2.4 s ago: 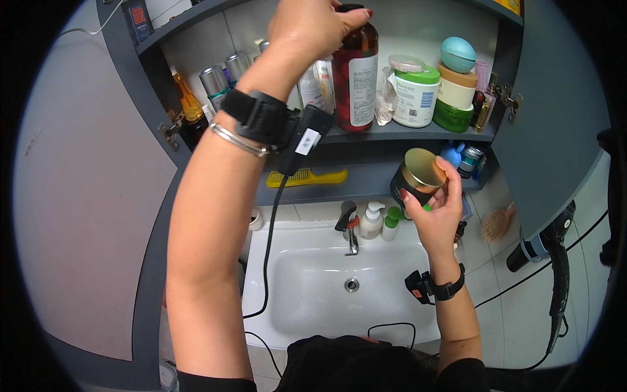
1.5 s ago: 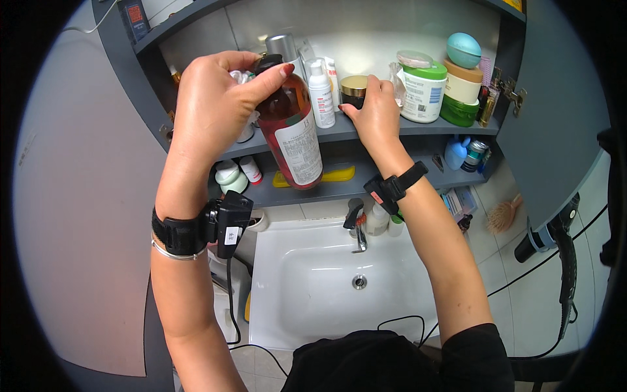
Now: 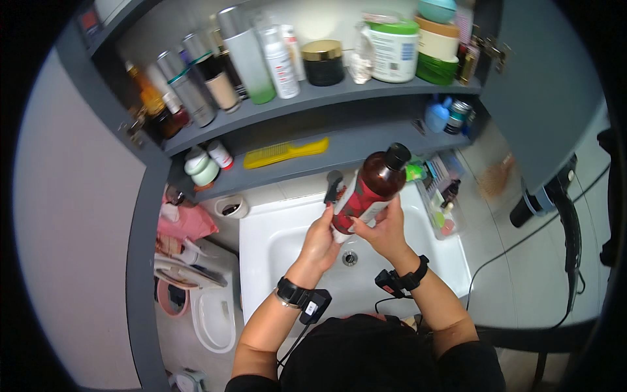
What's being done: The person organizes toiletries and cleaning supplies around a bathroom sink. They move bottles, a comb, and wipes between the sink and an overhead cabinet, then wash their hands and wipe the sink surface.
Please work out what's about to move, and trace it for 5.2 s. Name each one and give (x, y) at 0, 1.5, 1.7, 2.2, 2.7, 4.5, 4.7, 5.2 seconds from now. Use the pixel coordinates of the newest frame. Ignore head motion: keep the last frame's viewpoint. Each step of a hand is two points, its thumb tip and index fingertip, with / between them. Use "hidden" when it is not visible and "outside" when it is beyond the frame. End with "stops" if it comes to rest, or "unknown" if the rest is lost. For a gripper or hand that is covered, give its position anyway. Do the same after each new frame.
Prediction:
large red-brown bottle: (368, 192) (464, 243) stops
crumpled white wipe: hidden (350, 234) (349, 236) (349, 254) (325, 274) (205, 375) (211, 379) (198, 386)
left hand: (327, 204)/(344, 200) (348, 247)/(352, 221) (320, 240)/(320, 237) (337, 242)/(339, 245) (323, 285)/(327, 273) outside outside outside
right hand: (349, 222)/(371, 177) (355, 240)/(353, 222) (365, 228)/(368, 219) (352, 251)/(350, 245) (321, 270)/(313, 263) (203, 376)/(205, 373) (210, 379)/(212, 376) (197, 388)/(198, 384)

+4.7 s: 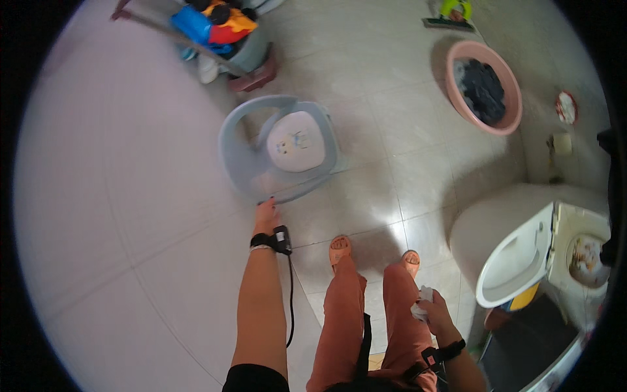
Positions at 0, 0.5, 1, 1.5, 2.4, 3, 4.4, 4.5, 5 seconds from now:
crumpled white wipe: (421, 304) (425, 336) outside outside (439, 384) (434, 390) outside outside outside
light blue plastic child's chair: (284, 147) (320, 176) (450, 376) outside (439, 381) (453, 375) outside stops
left hand: (271, 196)/(273, 197) (288, 196)/(292, 195) outside outside (454, 389)/(465, 379) outside outside/(511, 389) stops
right hand: (420, 302)/(420, 292) (420, 338)/(426, 324) outside/(464, 391) outside (440, 384)/(435, 384) (440, 388)/(437, 387) outside outside outside

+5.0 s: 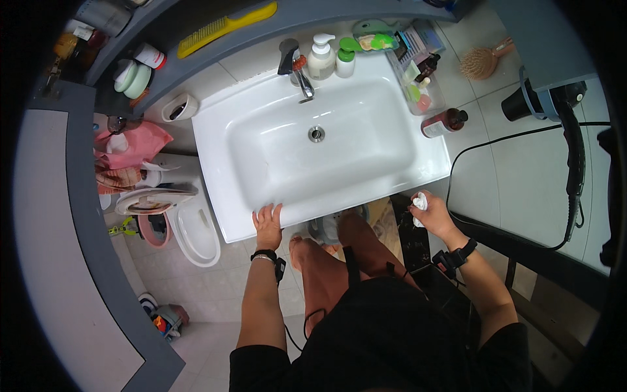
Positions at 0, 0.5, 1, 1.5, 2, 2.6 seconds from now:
crumpled white wipe: (419, 207) (420, 207) (422, 207) (413, 206) (405, 196) (397, 174)
right hand: (411, 209)/(414, 202) (411, 208)/(414, 200) (414, 208)/(417, 201) (405, 208)/(407, 198) (399, 203)/(406, 192) (392, 177)/(397, 161)

